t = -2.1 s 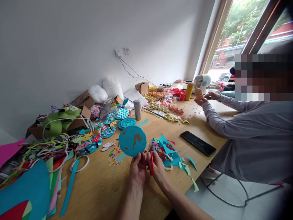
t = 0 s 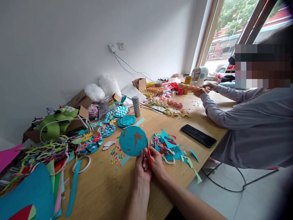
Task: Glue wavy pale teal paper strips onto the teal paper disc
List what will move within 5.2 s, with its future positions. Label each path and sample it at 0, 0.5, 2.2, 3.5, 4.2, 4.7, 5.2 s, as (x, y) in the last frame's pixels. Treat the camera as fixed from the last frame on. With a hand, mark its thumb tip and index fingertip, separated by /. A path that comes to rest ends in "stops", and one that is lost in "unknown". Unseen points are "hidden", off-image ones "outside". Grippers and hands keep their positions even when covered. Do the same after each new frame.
teal paper disc: (133, 141) (133, 141) (135, 140) (138, 139) stops
red-handled scissors: (149, 155) (149, 155) (152, 154) (156, 149) stops
right hand: (143, 149)/(146, 156) (143, 150)/(146, 155) (145, 151)/(152, 157) (149, 145)/(155, 151) (150, 144)/(156, 150) stops

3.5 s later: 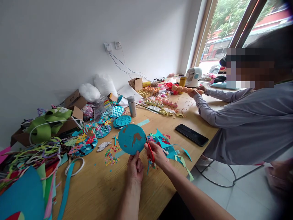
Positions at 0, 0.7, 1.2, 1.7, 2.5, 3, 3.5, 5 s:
red-handled scissors: (150, 150) (151, 149) (152, 150) (152, 150) (152, 150) (153, 150) (156, 147) (156, 146)
right hand: (143, 145)/(149, 151) (144, 144)/(150, 150) (145, 145)/(151, 150) (144, 147)/(151, 151) (145, 145)/(150, 150) (146, 144)/(150, 150) (148, 143)/(153, 148) (149, 142)/(158, 146)

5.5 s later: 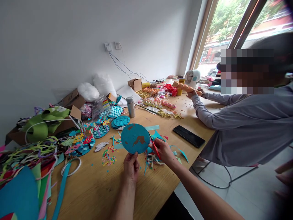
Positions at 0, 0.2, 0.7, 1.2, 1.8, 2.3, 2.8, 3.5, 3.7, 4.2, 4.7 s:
red-handled scissors: (155, 148) (155, 148) (162, 148) (159, 152) (158, 147) stops

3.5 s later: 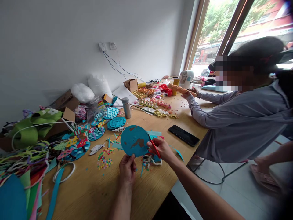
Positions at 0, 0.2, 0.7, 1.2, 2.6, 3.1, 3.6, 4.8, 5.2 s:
teal paper disc: (135, 141) (135, 141) (135, 141) (136, 141) (137, 141) (137, 142) (134, 141) (147, 146) (146, 145)
red-handled scissors: (154, 147) (154, 147) (154, 147) (155, 147) (157, 146) (158, 146) (158, 145) (168, 136) (164, 139)
right hand: (147, 144)/(154, 149) (146, 144)/(154, 149) (146, 144)/(156, 147) (147, 145)/(157, 148) (149, 144)/(156, 148) (148, 144)/(159, 147) (149, 144)/(156, 148) (161, 135)/(161, 132) (160, 140)/(160, 138)

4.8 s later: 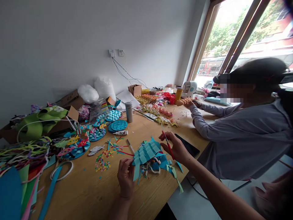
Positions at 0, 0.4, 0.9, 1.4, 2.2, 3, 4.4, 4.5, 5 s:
teal paper disc: (147, 152) (146, 151) (142, 146) (140, 141) (132, 143) (129, 143) (128, 143) (126, 143) (122, 142)
red-handled scissors: (168, 144) (165, 147) (164, 144) (160, 147) (149, 154) (152, 159) (132, 184) (133, 186) (138, 168)
left hand: (133, 164)/(134, 161) (134, 162)/(133, 161) (129, 156)/(126, 155) (122, 155)/(128, 155) (128, 157)/(126, 158) (127, 157)/(125, 159) (126, 154)/(123, 162) (125, 154)/(122, 161) (119, 155)/(118, 158)
right hand: (161, 143)/(162, 139) (160, 147)/(160, 145) (155, 149)/(158, 144) (152, 146)/(157, 149) (141, 150)/(146, 152) (147, 149)/(145, 157) (133, 167)/(128, 194) (134, 171)/(129, 197) (127, 166)/(135, 164)

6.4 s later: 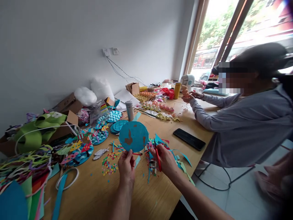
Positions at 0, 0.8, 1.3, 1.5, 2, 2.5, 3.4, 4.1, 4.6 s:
teal paper disc: (134, 136) (145, 140) (147, 140) (147, 141) (147, 141) (147, 141) (148, 141) (150, 142) (151, 143)
red-handled scissors: (157, 156) (166, 154) (167, 153) (167, 153) (167, 153) (168, 154) (169, 154) (173, 154) (174, 154)
left hand: (133, 149)/(130, 154) (144, 153)/(140, 157) (146, 154)/(141, 157) (145, 154)/(141, 157) (146, 154)/(141, 157) (146, 154)/(141, 157) (146, 154)/(142, 158) (148, 155)/(143, 157) (149, 156)/(143, 158)
right hand: (149, 148)/(156, 154) (157, 145)/(162, 156) (159, 144)/(162, 155) (160, 144)/(163, 155) (160, 143)/(160, 153) (160, 144)/(161, 156) (160, 145)/(166, 156) (163, 143)/(169, 156) (164, 144)/(169, 156)

